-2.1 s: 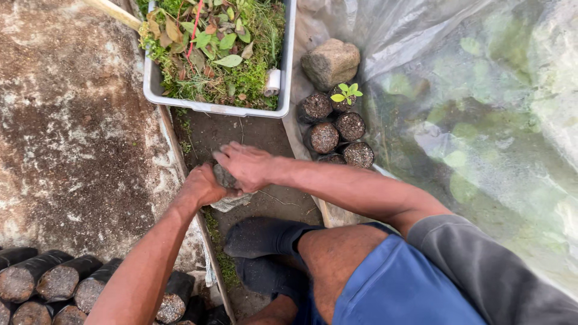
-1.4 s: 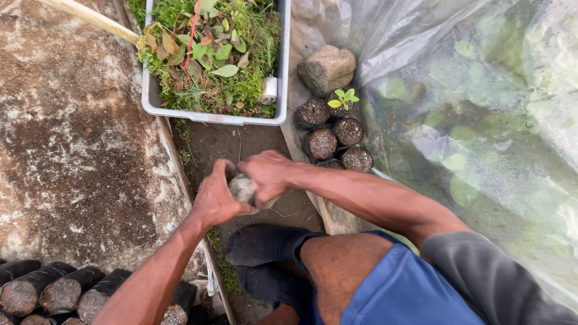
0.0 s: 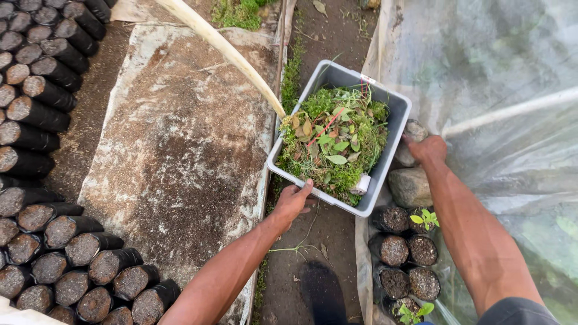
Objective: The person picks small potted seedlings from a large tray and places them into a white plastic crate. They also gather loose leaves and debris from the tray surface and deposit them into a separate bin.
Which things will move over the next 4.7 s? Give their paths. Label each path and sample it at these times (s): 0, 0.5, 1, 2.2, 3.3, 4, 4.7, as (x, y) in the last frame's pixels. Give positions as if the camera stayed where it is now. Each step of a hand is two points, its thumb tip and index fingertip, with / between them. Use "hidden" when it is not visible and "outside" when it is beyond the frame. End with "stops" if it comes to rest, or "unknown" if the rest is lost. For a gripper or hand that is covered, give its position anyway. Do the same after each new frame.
thin green weed stems: (294, 248) (294, 248) (294, 248) (287, 251) (298, 222) (311, 235) (300, 233)
left hand: (310, 182)/(314, 194) (310, 186)/(310, 194) (305, 176)/(307, 184) (282, 192)/(281, 193) (265, 227)/(259, 227) stops
right hand: (398, 135)/(426, 148) (403, 143)/(428, 140) (346, 189)/(340, 193) (298, 249)/(298, 243) (297, 219)/(299, 217) (321, 255)/(319, 238) (309, 237)/(307, 234)

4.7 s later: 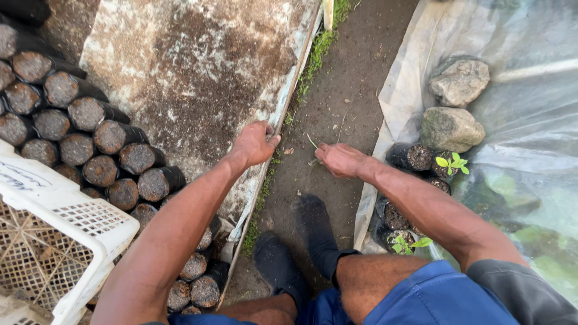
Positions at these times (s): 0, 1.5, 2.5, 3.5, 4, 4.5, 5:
thin green weed stems: (315, 147) (331, 110) hidden hidden hidden hidden hidden
left hand: (278, 139)/(269, 135) (291, 125)/(271, 98) (268, 37)/(260, 26) (290, 28)/(257, 15) (288, 40)/(255, 26) (280, 38)/(255, 19) outside
right hand: (321, 156)/(320, 153) (330, 113)/(331, 111) (469, 32)/(474, 42) outside outside outside outside

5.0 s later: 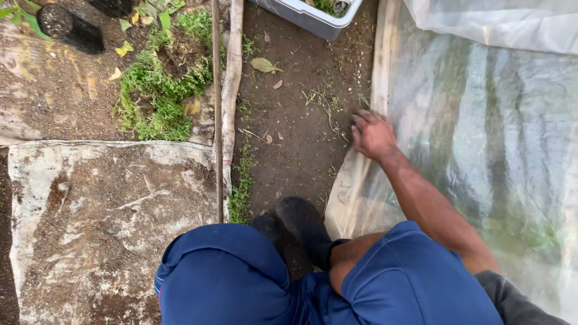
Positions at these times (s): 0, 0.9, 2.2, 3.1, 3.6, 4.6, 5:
clump of green mossy weeds: (166, 83) (166, 83) (166, 83) (149, 90) (172, 128) (178, 116) (178, 116)
left hand: (178, 277)/(165, 260) (262, 150)/(254, 129) (150, 115)/(131, 118) (165, 112)/(134, 80) (137, 129)/(133, 115) (165, 84)/(102, 73) (164, 84)/(101, 72)
right hand: (356, 130)/(353, 115) (363, 201)/(370, 180) (274, 110)/(279, 104) (187, 108)/(144, 51) (168, 77)/(164, 52) outside outside

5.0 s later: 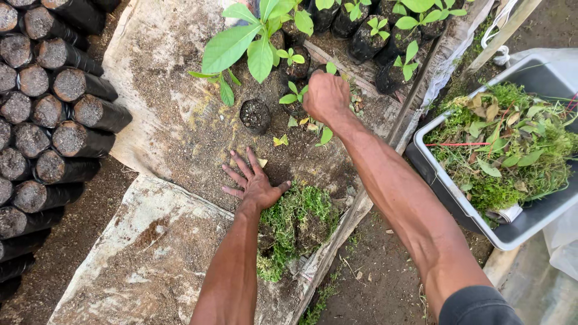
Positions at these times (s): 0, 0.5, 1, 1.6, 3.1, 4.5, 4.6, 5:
small seedling in black bag pot: (296, 99) (328, 52) (318, 40) (320, 50) stops
small seedling in black bag pot: (327, 74) (373, 32) (360, 49) (341, 59) stops
handful of loose fallen leaves: (323, 125) (323, 125) (323, 125) (323, 125) (332, 136) (324, 168) (323, 164) (323, 161)
right hand: (322, 92)/(320, 91) (348, 46)/(356, 54) (336, 40)/(339, 36) (323, 86)/(343, 73) (277, 155)/(280, 144) (323, 136)/(332, 127) (327, 129)/(341, 113) (295, 173)/(308, 144)

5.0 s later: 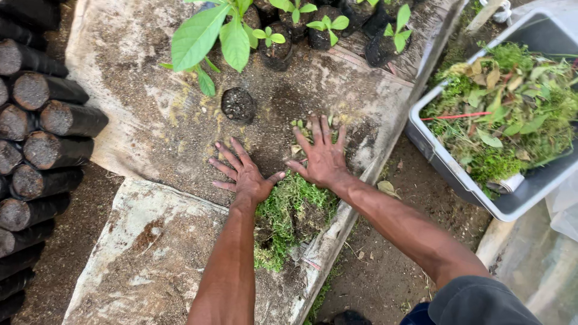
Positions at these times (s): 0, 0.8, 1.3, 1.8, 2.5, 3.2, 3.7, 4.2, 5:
handful of loose fallen leaves: (316, 143) (513, 113) (511, 88) (518, 125) stops
left hand: (286, 176)/(229, 139) (277, 172)/(224, 138) (277, 172)/(224, 136) (280, 170)/(226, 136) (284, 166)/(232, 135) (287, 168)/(233, 136) (283, 166)/(237, 136) (322, 216)/(313, 177) (300, 217)/(328, 189)
right hand: (289, 159)/(299, 126) (474, 105)/(465, 109) (456, 101)/(467, 89) (472, 107)/(480, 93) (291, 121)/(292, 113) (336, 154)/(309, 132) (348, 141)/(347, 119) (335, 183)/(318, 171) unknown

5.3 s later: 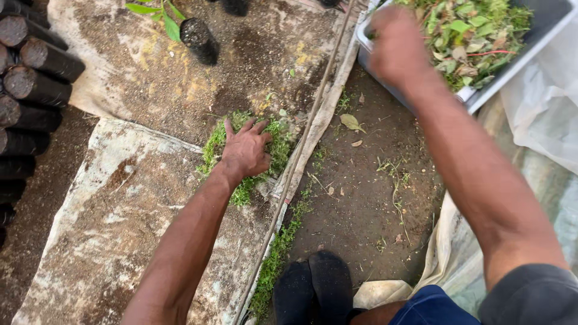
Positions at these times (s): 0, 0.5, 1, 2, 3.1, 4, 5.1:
clump of green mossy weeds: (246, 155) (232, 158) (232, 156) (221, 161) (221, 160) (228, 158) (464, 64)
left hand: (261, 158)/(270, 139) (243, 161)/(248, 148) (241, 160)/(248, 146) (210, 159)/(219, 144) (205, 165)/(210, 140) (239, 147)/(180, 130) (466, 61)/(453, 32)
right hand: (378, 46)/(373, 22) (297, 89)/(284, 96) (285, 118)/(277, 110) (279, 148)/(272, 146) (248, 149)/(244, 159) (364, 77)/(373, 51) (454, 76)/(482, 45)

